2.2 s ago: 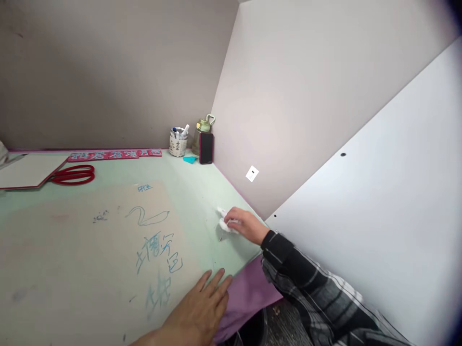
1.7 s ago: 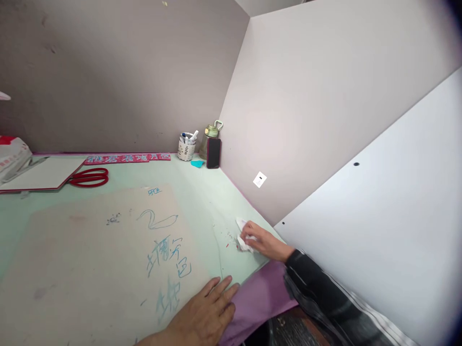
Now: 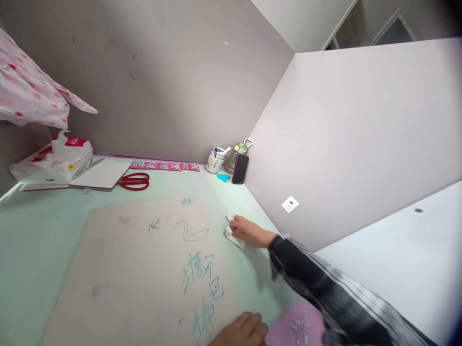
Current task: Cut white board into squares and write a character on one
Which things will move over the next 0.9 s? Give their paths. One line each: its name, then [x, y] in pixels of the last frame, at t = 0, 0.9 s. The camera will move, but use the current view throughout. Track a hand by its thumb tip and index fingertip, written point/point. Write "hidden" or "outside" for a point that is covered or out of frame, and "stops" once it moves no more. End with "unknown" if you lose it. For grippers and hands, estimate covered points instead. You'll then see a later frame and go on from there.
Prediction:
crumpled white tissue: [234, 235] [240, 216]
right hand: [230, 234]/[231, 234] [234, 218]/[234, 213]

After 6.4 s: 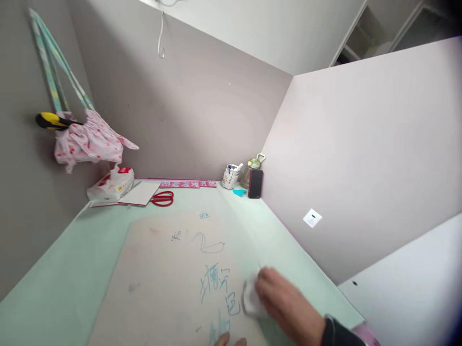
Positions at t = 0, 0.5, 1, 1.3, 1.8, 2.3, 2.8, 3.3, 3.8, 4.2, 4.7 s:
white board stack with pink edge: [140, 193] [140, 193] [140, 193] [140, 193] [140, 193] [140, 182] [189, 254] [187, 254] [188, 251] [202, 229] [190, 251]
beige mat with blue scribbles: [173, 284] [173, 284] [181, 264] [202, 257] [199, 246] stops

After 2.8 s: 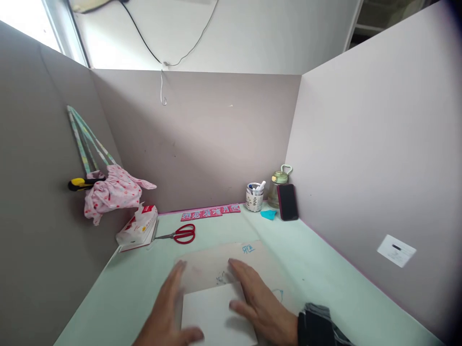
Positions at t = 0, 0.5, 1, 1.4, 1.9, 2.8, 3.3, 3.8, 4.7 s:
white board stack with pink edge: [215, 315] [213, 315] [214, 311] [227, 281] [218, 311] [222, 313] [229, 301] [227, 306] [217, 308]
left hand: [198, 319]/[184, 266] outside/[195, 285] [178, 292]/[182, 286] [178, 292]/[183, 285] [196, 322]/[186, 280] [189, 310]/[198, 307] [165, 287]/[175, 292] [167, 279]/[167, 273] unknown
right hand: [230, 302]/[229, 263] [233, 342]/[219, 284] [234, 337]/[221, 290] [240, 308]/[236, 259] outside/[222, 284] [235, 333]/[232, 324] [240, 316]/[238, 315] [236, 324]/[239, 333] [236, 328]/[242, 331]

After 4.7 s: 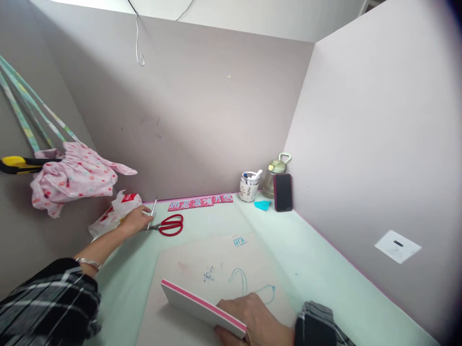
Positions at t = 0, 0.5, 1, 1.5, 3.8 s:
white board stack with pink edge: [202, 309] [202, 307] [203, 308] [203, 307] [206, 293]
red-handled scissors: [165, 226] [165, 226] [165, 226] [166, 225] [114, 254]
right hand: [223, 332]/[229, 335] [221, 332]/[226, 335] [222, 332]/[228, 331] [223, 334]/[230, 332] [235, 313]/[217, 287]

